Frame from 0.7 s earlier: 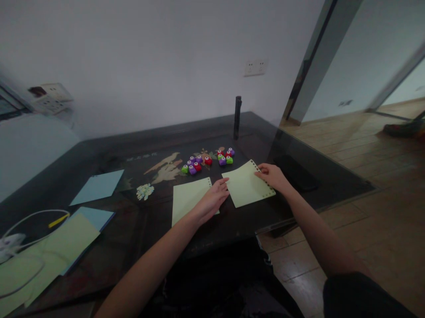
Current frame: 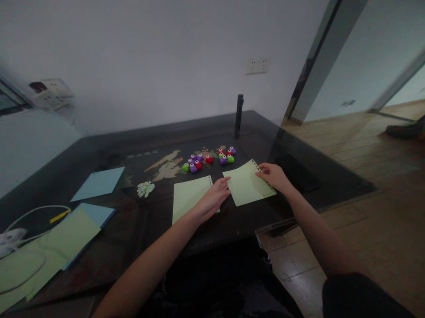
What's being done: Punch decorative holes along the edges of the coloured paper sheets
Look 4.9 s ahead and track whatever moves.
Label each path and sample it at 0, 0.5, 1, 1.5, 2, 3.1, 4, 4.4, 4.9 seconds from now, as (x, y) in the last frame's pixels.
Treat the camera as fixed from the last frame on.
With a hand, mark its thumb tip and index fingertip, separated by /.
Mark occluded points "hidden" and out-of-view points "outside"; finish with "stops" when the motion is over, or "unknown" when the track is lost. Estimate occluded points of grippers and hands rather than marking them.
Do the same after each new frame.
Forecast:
light green perforated paper sheet: (248, 184) (248, 185) (240, 188) stops
light green perforated paper sheet: (193, 198) (193, 198) (193, 198) (193, 198) (193, 198) (191, 176) (202, 158) (224, 146) (224, 147)
left hand: (232, 193)/(233, 179) (234, 195)/(236, 180) (183, 182)/(188, 177) (191, 191)/(188, 179) (190, 191)/(189, 180) (182, 180)/(184, 182) (181, 172)/(185, 176) (191, 171)/(190, 167) (197, 168)/(194, 163)
right hand: (256, 174)/(257, 171) (258, 174)/(257, 166) (214, 177)/(213, 173) (205, 184)/(205, 177) (205, 184)/(204, 177) (208, 165)/(210, 166) (213, 165)/(215, 165) (230, 157)/(232, 156) (229, 157)/(231, 155)

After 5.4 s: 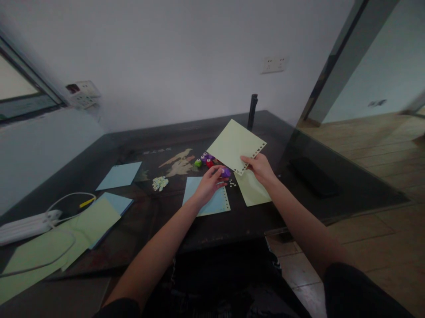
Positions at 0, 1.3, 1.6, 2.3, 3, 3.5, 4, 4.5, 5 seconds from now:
light green perforated paper sheet: (236, 147) (232, 146) (230, 146) (226, 151) stops
left hand: (225, 170)/(224, 170) (231, 176)/(228, 173) (231, 176)/(226, 174) (231, 176)/(227, 178) (231, 176)/(227, 179) (231, 176)/(226, 179) (231, 176)/(228, 178) stops
right hand: (240, 158)/(241, 154) (238, 157)/(239, 154) (236, 158)/(236, 155) (232, 164)/(233, 162) (230, 166)/(232, 167) stops

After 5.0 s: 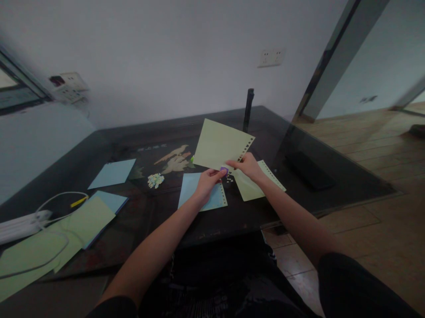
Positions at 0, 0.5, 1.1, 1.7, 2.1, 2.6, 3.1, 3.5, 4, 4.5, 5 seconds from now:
light green perforated paper sheet: (222, 147) (222, 146) (222, 146) (222, 146) (223, 146) (225, 145) (228, 142) (230, 139) (230, 139) (262, 121) (272, 121)
small purple craft punch: (224, 170) (223, 170) (223, 170) (223, 170) (225, 170) (225, 173) (226, 172) (225, 175) (218, 172) (222, 168) (229, 160)
left hand: (227, 170)/(226, 172) (226, 170)/(225, 171) (227, 170)/(225, 169) (226, 170)/(225, 172) (227, 170)/(227, 173) (230, 175)/(228, 173) (228, 171)/(228, 170) (228, 174)/(230, 173) (219, 164)/(223, 167) (226, 172)/(226, 164) (230, 166)/(231, 159)
right hand: (226, 163)/(229, 163) (227, 163)/(228, 162) (226, 162)/(227, 162) (226, 163)/(227, 162) (228, 162)/(228, 162) (229, 161)/(229, 160) (230, 158)/(233, 160) (233, 156)/(235, 159) (233, 154)/(236, 159) (257, 137)/(256, 137) (269, 138)/(269, 136)

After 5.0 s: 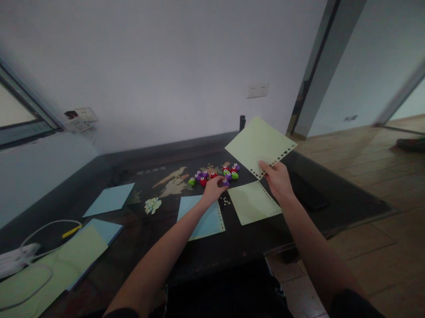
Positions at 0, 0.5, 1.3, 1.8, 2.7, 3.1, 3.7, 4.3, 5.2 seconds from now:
light green perforated paper sheet: (260, 147) (261, 159) (247, 172) (238, 185) (255, 201) stops
left hand: (226, 187)/(227, 181) (232, 185)/(232, 179) (219, 166)/(223, 167) (218, 174)/(219, 168) (231, 192)/(232, 187) (231, 193)/(232, 188) (230, 194)/(232, 189) (230, 192)/(232, 188) (197, 208)/(196, 192)
right hand: (259, 162)/(259, 159) (263, 171)/(263, 168) (255, 178)/(253, 177) (249, 188)/(247, 187) (262, 192)/(259, 179) (262, 193)/(259, 181) (263, 194)/(259, 183) (262, 193)/(261, 186) (207, 210)/(208, 192)

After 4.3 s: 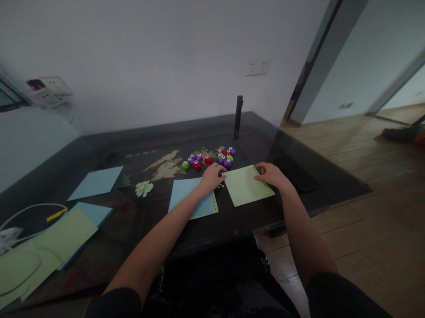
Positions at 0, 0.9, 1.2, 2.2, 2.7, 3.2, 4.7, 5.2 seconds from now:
light blue perforated paper sheet: (192, 197) (192, 197) (192, 197) (191, 183) (198, 178) (158, 156) (159, 154) (172, 160)
small green craft punch: (185, 164) (185, 164) (185, 164) (185, 164) (185, 164) (185, 164) (184, 168) (212, 173)
left hand: (224, 176)/(227, 172) (190, 191)/(189, 175) (189, 191)/(188, 177) (182, 176)/(184, 176) (189, 191)/(188, 192) (166, 167)/(165, 170) (170, 167)/(169, 167) (185, 173)/(183, 170)
right hand: (256, 177)/(255, 170) (201, 193)/(201, 176) (202, 191)/(202, 175) (205, 167)/(210, 166) (210, 158)/(213, 160) (209, 160)/(209, 165) (183, 173)/(185, 166) (211, 179)/(209, 170)

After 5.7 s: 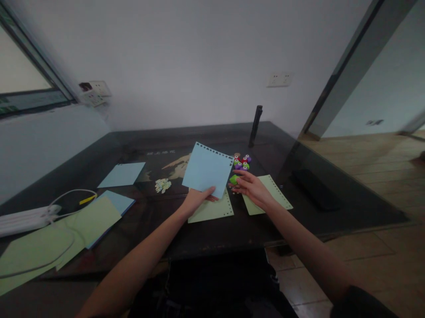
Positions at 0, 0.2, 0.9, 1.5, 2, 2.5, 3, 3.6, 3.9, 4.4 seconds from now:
light blue perforated paper sheet: (208, 170) (209, 172) (212, 174) (211, 173) (213, 173) (214, 176) stops
left hand: (215, 188)/(214, 187) (215, 191)/(213, 192) (216, 192)/(215, 196) (215, 191)/(215, 194) (216, 193)/(214, 201) (216, 194)/(215, 203) stops

